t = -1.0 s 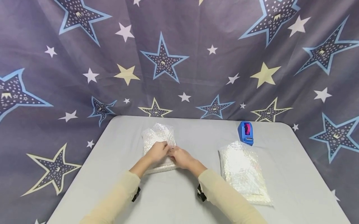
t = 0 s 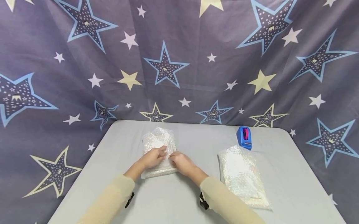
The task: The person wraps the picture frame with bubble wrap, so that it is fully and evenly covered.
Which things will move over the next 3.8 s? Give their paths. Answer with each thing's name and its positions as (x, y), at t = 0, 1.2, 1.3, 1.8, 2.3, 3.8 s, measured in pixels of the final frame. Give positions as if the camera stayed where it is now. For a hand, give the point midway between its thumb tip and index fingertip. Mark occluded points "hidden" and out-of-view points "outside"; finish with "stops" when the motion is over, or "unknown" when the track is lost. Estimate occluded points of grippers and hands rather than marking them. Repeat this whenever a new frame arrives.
left hand: (162, 154) (165, 165) (165, 164) (164, 165) stops
right hand: (168, 160) (167, 160) (167, 160) (177, 151) (205, 142) (245, 140)

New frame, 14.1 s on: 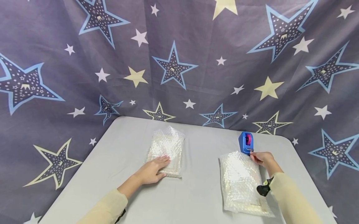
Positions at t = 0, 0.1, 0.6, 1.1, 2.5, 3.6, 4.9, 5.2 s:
strip of clear tape: (250, 152) (250, 151) (250, 152) (250, 153) (192, 147) (170, 144) (173, 146) hidden
right hand: (247, 154) (247, 155) (248, 155) (246, 154) (190, 147) (168, 145) (171, 146) (176, 140)

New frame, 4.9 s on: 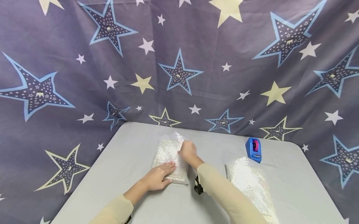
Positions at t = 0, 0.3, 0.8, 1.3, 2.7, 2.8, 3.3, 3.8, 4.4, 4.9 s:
left hand: (170, 173) (170, 172) (170, 172) (171, 172) (175, 161) (174, 160) (171, 159) (172, 157) (172, 159) (171, 156)
right hand: (177, 151) (181, 145) (175, 156) (177, 155) (179, 167) (179, 167) (180, 167) (177, 156) (176, 158) (178, 156)

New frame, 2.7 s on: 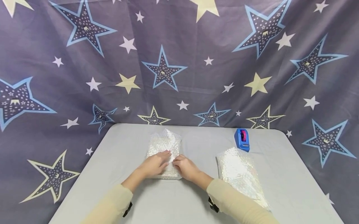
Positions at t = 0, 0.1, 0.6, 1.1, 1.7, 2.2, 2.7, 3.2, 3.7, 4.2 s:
picture frame in bubble wrap: (164, 155) (164, 155) (164, 155) (164, 155) (164, 156) (164, 154) (163, 154) (162, 153) (176, 140) hidden
left hand: (165, 158) (165, 157) (162, 157) (163, 155) (163, 156) (162, 153) (144, 147) (143, 150) (156, 138) unknown
right hand: (171, 164) (171, 164) (171, 163) (168, 153) (167, 155) (168, 153) (179, 151) (175, 155) (189, 140) unknown

